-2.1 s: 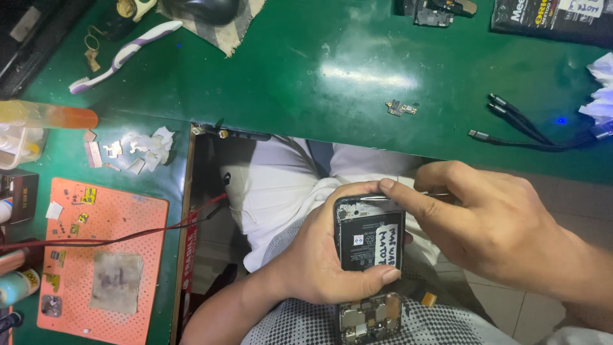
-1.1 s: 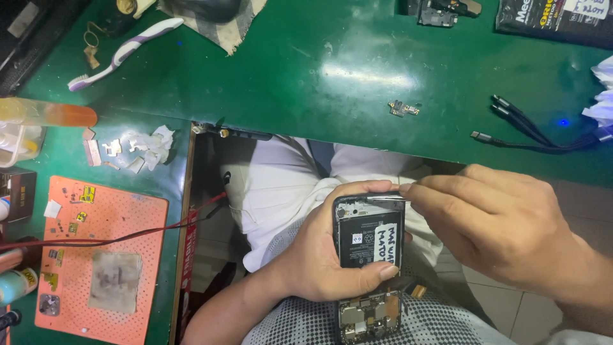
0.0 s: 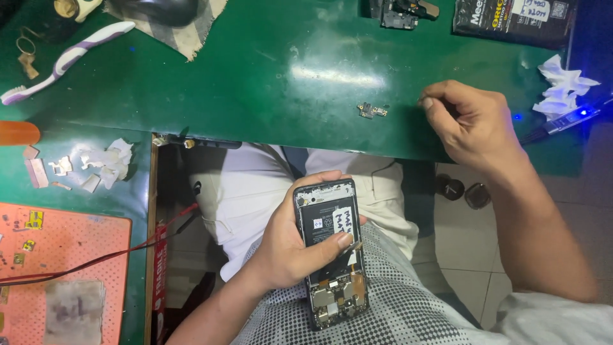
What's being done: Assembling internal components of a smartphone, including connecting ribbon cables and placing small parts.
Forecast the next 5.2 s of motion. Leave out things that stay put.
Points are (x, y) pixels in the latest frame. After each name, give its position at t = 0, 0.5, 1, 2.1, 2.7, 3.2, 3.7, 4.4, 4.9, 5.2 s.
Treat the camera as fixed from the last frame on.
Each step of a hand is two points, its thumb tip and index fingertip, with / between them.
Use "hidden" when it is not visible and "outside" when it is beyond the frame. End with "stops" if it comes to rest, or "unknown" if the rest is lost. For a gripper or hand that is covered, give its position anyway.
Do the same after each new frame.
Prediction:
metal tweezers: hidden hidden (375, 185) (335, 193) (336, 192) (341, 192) stops
left hand: (348, 238)/(338, 179) (347, 242)/(337, 178) (345, 241)/(334, 177) (353, 253)/(338, 181) (355, 254)/(342, 183) (358, 256)/(346, 185) (357, 254)/(343, 182) (359, 258)/(344, 183) stops
right hand: (430, 101)/(423, 107) (473, 84)/(493, 58) (375, 201)/(357, 186) (370, 202)/(348, 187) (367, 195)/(346, 183) (368, 193)/(353, 184) (371, 190)/(357, 184) (374, 204)/(350, 186) (372, 202)/(354, 188) (381, 209)/(354, 188)

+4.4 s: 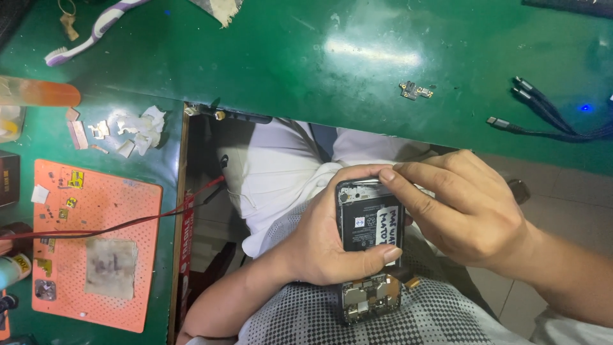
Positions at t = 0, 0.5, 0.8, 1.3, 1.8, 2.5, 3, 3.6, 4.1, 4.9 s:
opened black smartphone: (370, 251) (369, 251) (372, 253) (370, 254) (372, 252) (367, 250) (373, 243) (381, 246) (378, 249) (381, 251)
metal tweezers: (375, 181) (383, 181) (381, 182) (382, 184) (386, 181) hidden hidden (395, 178) (392, 181) (386, 185)
left hand: (393, 251)/(382, 170) (394, 252)/(386, 171) (397, 253)/(389, 171) (395, 256)/(391, 174) (398, 256)/(390, 174) (386, 252)/(385, 176) (392, 242)/(390, 170) (402, 246)/(399, 167) (401, 249)/(391, 166) (405, 257)/(398, 172)
right hand: (416, 196)/(390, 174) (413, 193)/(395, 176) (424, 202)/(395, 177) (421, 204)/(396, 176) (409, 184)/(399, 173) (530, 77)/(533, 64) (529, 85)/(598, 23) (442, 192)/(418, 180) (422, 192)/(391, 178) (439, 192)/(400, 184)

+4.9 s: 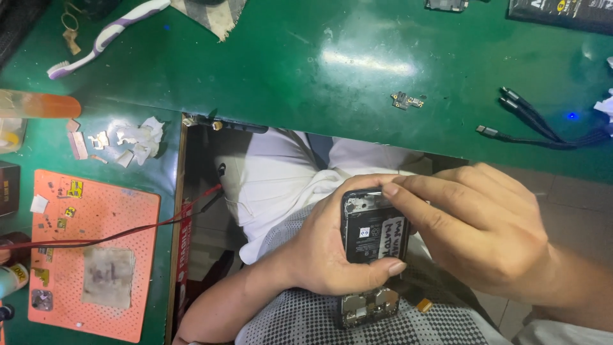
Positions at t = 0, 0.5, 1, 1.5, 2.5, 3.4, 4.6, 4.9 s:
metal tweezers: (377, 193) (398, 198) (420, 204) (415, 200) hidden (371, 190) (363, 188) (365, 186)
right hand: (428, 199)/(390, 191) (414, 211)/(383, 194) (410, 213)/(377, 191) (407, 208)/(380, 190) (397, 208)/(377, 191) (403, 198)/(385, 188) (396, 200)/(378, 187) (398, 195)/(379, 185)

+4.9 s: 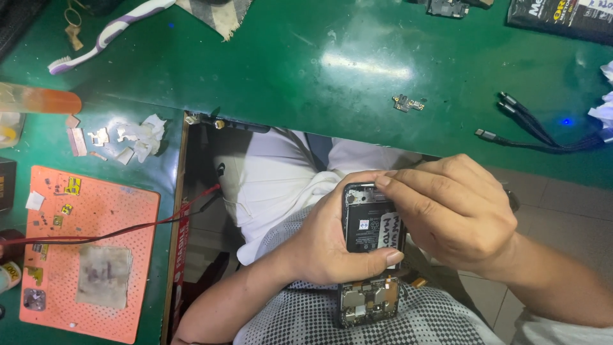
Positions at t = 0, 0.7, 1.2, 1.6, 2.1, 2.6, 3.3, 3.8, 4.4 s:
opened black smartphone: (372, 254) (373, 253) (372, 253) (372, 255) (371, 254) (371, 255) (374, 261) (361, 260) (378, 238)
metal tweezers: (370, 185) (419, 195) (418, 196) (418, 196) (417, 197) (508, 186) (378, 184) (536, 85) hidden
left hand: (393, 254)/(387, 176) (394, 252)/(384, 176) (393, 253)/(383, 174) (394, 256)/(386, 174) (393, 254)/(384, 175) (391, 250)/(385, 175) (393, 250)/(395, 180) (372, 241)/(399, 184) (392, 242)/(399, 170)
right hand: (402, 193)/(383, 183) (397, 199)/(381, 185) (395, 199)/(378, 184) (405, 201)/(378, 187) (409, 207)/(383, 184) (402, 224)/(377, 185) (408, 197)/(388, 178) (534, 85)/(526, 73) (544, 58)/(547, 50)

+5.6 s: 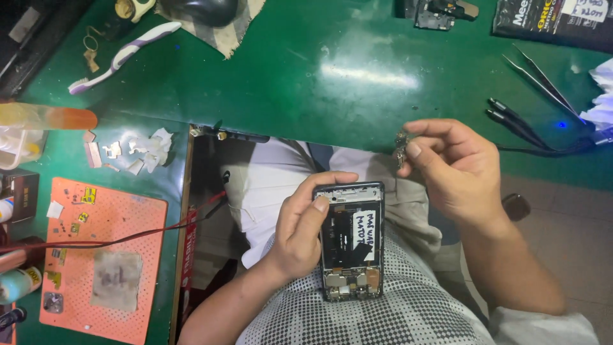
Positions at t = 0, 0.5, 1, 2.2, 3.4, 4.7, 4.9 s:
opened black smartphone: (351, 241) (356, 245) (362, 238) (367, 246) (373, 253) stops
small circuit board: (401, 150) (413, 183) (377, 193) (368, 204) (366, 213) (358, 211) (358, 209)
left hand: (326, 199)/(353, 179) (331, 203)/(355, 166) (360, 220)/(367, 160) (367, 218)/(378, 170) (368, 212)/(385, 195) (360, 211)/(374, 195) (362, 211)/(374, 196)
right hand: (411, 150)/(410, 129) (424, 188)/(427, 173) (395, 194)/(395, 188) (388, 216)/(389, 206) (387, 218)/(396, 210) (381, 213)/(394, 201) (404, 203)/(403, 195)

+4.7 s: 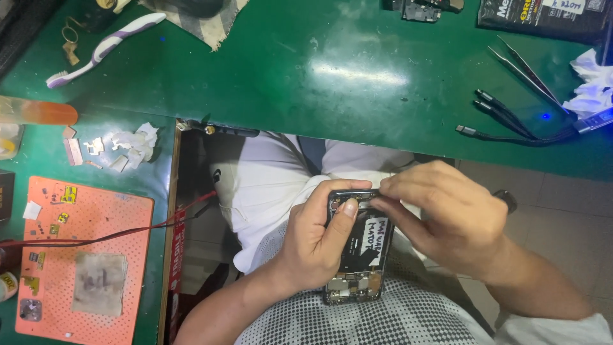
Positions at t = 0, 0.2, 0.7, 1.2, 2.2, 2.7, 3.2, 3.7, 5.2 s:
opened black smartphone: (359, 246) (362, 246) (360, 247) (355, 242) (350, 250) stops
left hand: (352, 203)/(366, 187) (354, 202)/(366, 188) (351, 203)/(362, 182) (342, 201)/(361, 172) (349, 234)/(361, 178) (350, 232)/(362, 175) (349, 235)/(361, 179) (352, 229)/(362, 182) (347, 229)/(363, 183)
right hand: (373, 204)/(386, 190) (395, 193)/(394, 185) (372, 195)/(378, 187) (366, 219)/(367, 195) (361, 217)/(355, 214) (359, 221)/(360, 209) (363, 225)/(360, 209) (362, 221)/(357, 208) (363, 216)/(363, 209)

